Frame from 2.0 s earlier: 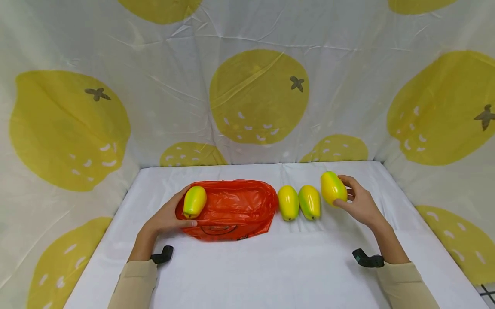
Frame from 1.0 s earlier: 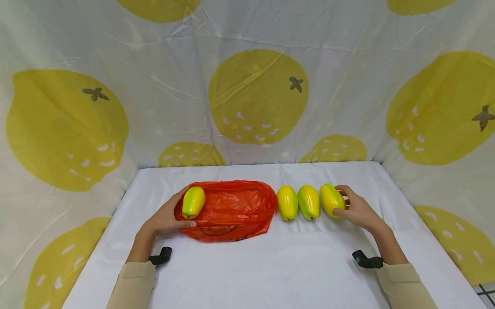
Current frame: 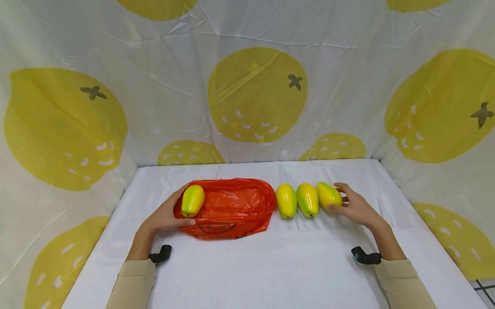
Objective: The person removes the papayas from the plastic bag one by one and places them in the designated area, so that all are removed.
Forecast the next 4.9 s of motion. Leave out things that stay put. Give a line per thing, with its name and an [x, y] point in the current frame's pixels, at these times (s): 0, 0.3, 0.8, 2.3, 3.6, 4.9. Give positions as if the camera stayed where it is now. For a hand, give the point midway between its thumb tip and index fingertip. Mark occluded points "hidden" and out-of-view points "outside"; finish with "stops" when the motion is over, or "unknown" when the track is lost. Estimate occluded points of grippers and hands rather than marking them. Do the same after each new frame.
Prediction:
right hand: [326, 195] [328, 190] [318, 181] [246, 187] [209, 199] [188, 201]

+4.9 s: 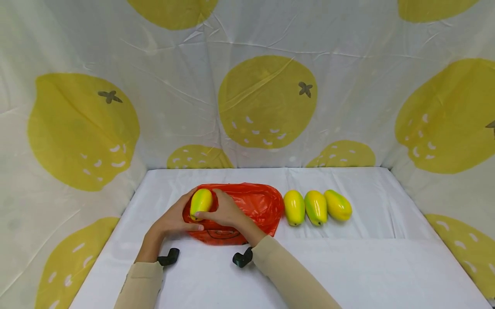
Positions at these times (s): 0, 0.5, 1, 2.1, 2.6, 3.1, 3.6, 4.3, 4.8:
yellow-green papaya: [201, 204] [204, 203] [210, 203] [237, 199] [255, 193] [281, 187] [303, 184] [338, 182] [354, 190]
right hand: [197, 204] [197, 204] [204, 203] [232, 199] [250, 193] [277, 187] [300, 184] [337, 181] [352, 187]

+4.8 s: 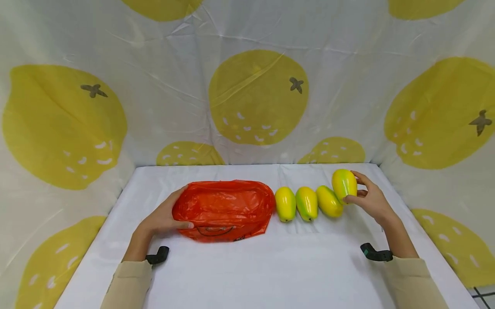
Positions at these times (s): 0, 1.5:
yellow-green papaya: [344, 186] [348, 200]
right hand: [343, 184] [345, 198]

